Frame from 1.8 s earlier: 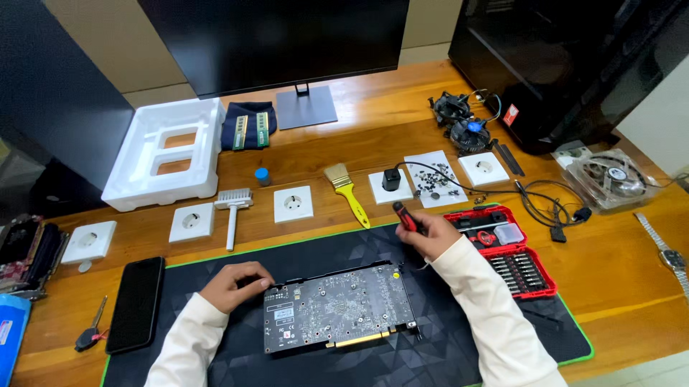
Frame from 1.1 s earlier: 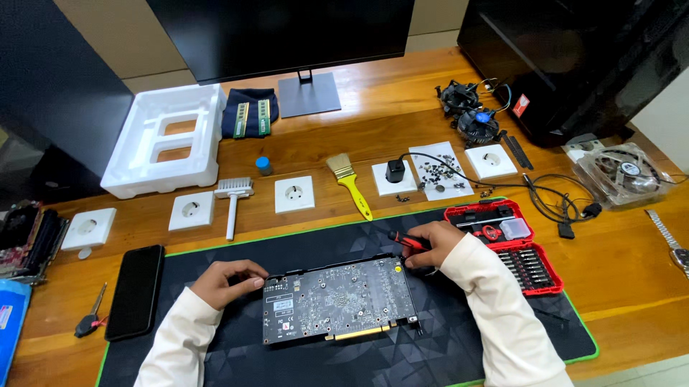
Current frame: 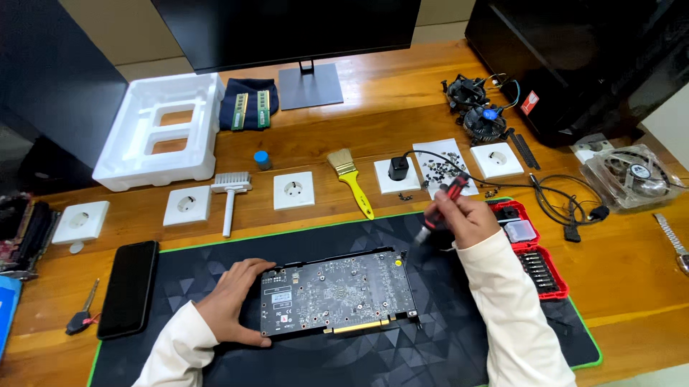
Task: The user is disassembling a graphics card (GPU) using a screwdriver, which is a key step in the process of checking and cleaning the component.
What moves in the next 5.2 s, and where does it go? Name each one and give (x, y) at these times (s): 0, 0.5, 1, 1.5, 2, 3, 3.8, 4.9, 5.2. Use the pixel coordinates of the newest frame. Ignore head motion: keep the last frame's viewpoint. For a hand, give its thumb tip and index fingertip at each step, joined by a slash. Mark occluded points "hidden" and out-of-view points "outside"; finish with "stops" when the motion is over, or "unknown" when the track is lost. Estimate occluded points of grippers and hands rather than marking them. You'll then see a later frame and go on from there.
red and black screwdriver: (441, 206) (414, 223) (408, 225) (388, 234) (395, 225) (418, 221) (401, 236) (393, 243) (392, 243)
right hand: (436, 197)/(426, 214) (403, 228)/(408, 224) (398, 229)/(403, 226) (380, 241)/(382, 234) (386, 232)/(387, 225) (426, 214)/(413, 227) (398, 240)/(398, 233) (386, 251)/(388, 246) (388, 250)/(388, 240)

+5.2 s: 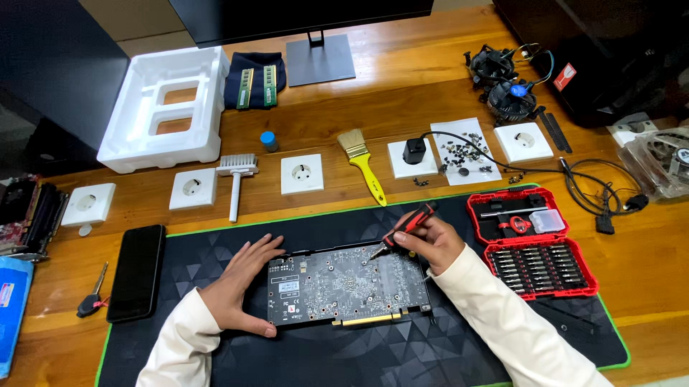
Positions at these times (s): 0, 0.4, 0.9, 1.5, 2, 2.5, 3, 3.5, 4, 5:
red and black screwdriver: (404, 230) (401, 232) (401, 232) (406, 231) (397, 257) (400, 252) (407, 248) (412, 240) (409, 234) (429, 222)
left hand: (275, 336)/(286, 253) (275, 336)/(286, 253) (275, 336)/(286, 252) (274, 337)/(286, 253) (274, 336)/(286, 252) (274, 337)/(286, 253) (274, 337)/(286, 253) (274, 338)/(285, 253) (273, 335)/(276, 264) (271, 336)/(282, 254)
right hand: (399, 238)/(399, 227) (395, 243)/(395, 232) (394, 243)/(394, 233) (401, 240)/(401, 228) (389, 269)/(387, 261) (395, 263)/(396, 259) (400, 259)/(402, 255) (405, 250)/(403, 244) (409, 234)/(405, 227) (427, 220)/(425, 215)

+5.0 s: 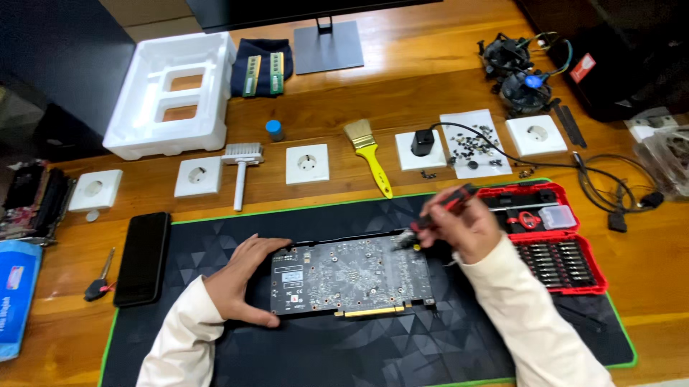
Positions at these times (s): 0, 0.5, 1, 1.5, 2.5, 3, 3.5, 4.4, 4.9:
red and black screwdriver: (436, 215) (362, 268) (243, 262) (227, 274) (252, 257) stops
red screwdriver bit case: (540, 238) (540, 238) (540, 238) (540, 238) (531, 237) (529, 240) (532, 240) (511, 237) (514, 238)
left hand: (275, 325)/(286, 244) (343, 271)/(365, 268) (253, 251)/(252, 263) (243, 262)/(221, 279) (478, 262)/(488, 232) (474, 262)/(490, 233) (475, 262)/(492, 234) (489, 208)/(482, 203) (490, 207)/(484, 205)
right hand: (434, 213)/(432, 208) (373, 295)/(359, 289) (470, 203)/(468, 194) (477, 214)/(481, 207) (471, 209)/(472, 204) (466, 207)/(471, 202) (467, 209)/(474, 201) (535, 201)/(538, 203) (530, 199)/(532, 192)

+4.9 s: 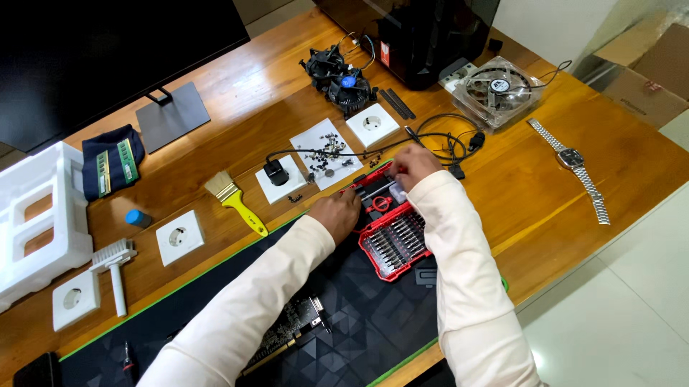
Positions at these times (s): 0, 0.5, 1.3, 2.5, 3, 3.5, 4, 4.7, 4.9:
metal extension rod: (379, 190) (381, 188) (385, 190) (413, 167) (404, 175) (340, 226) (358, 247) hidden hidden
left hand: (355, 205)/(352, 205) (355, 205)/(350, 204) (358, 203)/(351, 206) (366, 211)/(357, 203) (375, 194)/(375, 200) (332, 244)/(323, 220) (342, 232)/(335, 234) (363, 211)/(360, 210) (363, 211)/(359, 211)
right hand: (395, 179)/(394, 173) (403, 174)/(405, 173) (402, 174)/(406, 178) (413, 135)/(416, 131) (378, 154)/(379, 148) (383, 183)/(386, 181) (387, 193)/(386, 189) (390, 204)/(386, 200) (389, 204)/(386, 198)

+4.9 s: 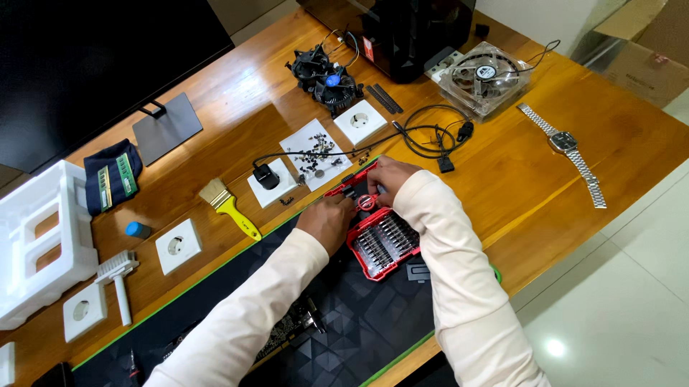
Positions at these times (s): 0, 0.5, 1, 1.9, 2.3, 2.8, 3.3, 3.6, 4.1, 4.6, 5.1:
red screwdriver bit case: (372, 219) (377, 220) (377, 220) (377, 220) (385, 215) (366, 218) (357, 239) (338, 235) (304, 230) stops
small red magnetizer ring: (365, 201) (356, 200) (306, 216) (281, 235) (281, 235) (281, 235) hidden hidden hidden hidden hidden
left hand: (353, 212)/(350, 213) (348, 212)/(347, 206) (297, 225)/(293, 221) (357, 265)/(356, 260) (355, 250)/(360, 251) (346, 263)/(364, 260) (361, 298)/(376, 285) (352, 287)/(354, 283) (330, 283)/(331, 279) (328, 292)/(332, 289) (329, 288)/(333, 288)
right hand: (380, 203)/(376, 197) (364, 196)/(366, 187) (345, 205)/(349, 195) (407, 179)/(421, 183) (420, 192)/(422, 195) (393, 182)/(392, 181) (363, 186)/(359, 186) (375, 188)/(346, 179) (351, 163)/(337, 169) (358, 156)/(345, 174) (357, 155)/(346, 175)

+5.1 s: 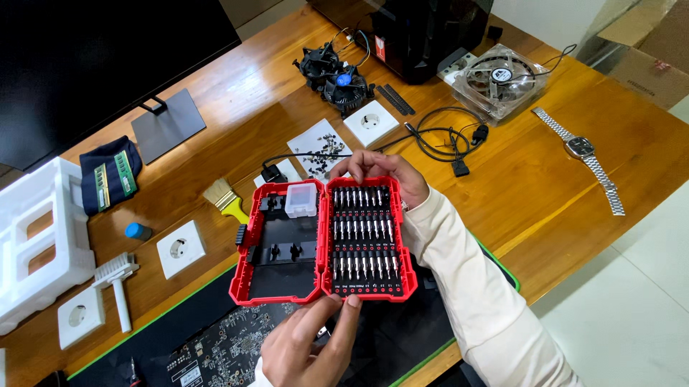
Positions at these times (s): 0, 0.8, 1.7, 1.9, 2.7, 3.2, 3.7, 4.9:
red screwdriver bit case: (323, 241) (323, 237) (330, 242) (330, 241) (338, 245) (339, 244) (336, 240) (396, 234)
left hand: (346, 298)/(352, 298) (342, 294)/(340, 289) (349, 306)/(358, 302) (349, 305)/(359, 300) (362, 312)/(371, 307) (364, 313)/(371, 309) (362, 307)/(367, 302) (398, 292)/(380, 270)
right hand: (375, 158)/(361, 178) (376, 156)/(368, 179) (384, 148)/(375, 179) (386, 148)/(378, 180) (394, 146)/(384, 179) (397, 145)/(384, 180) (393, 149)/(388, 178) (450, 230)/(448, 216)

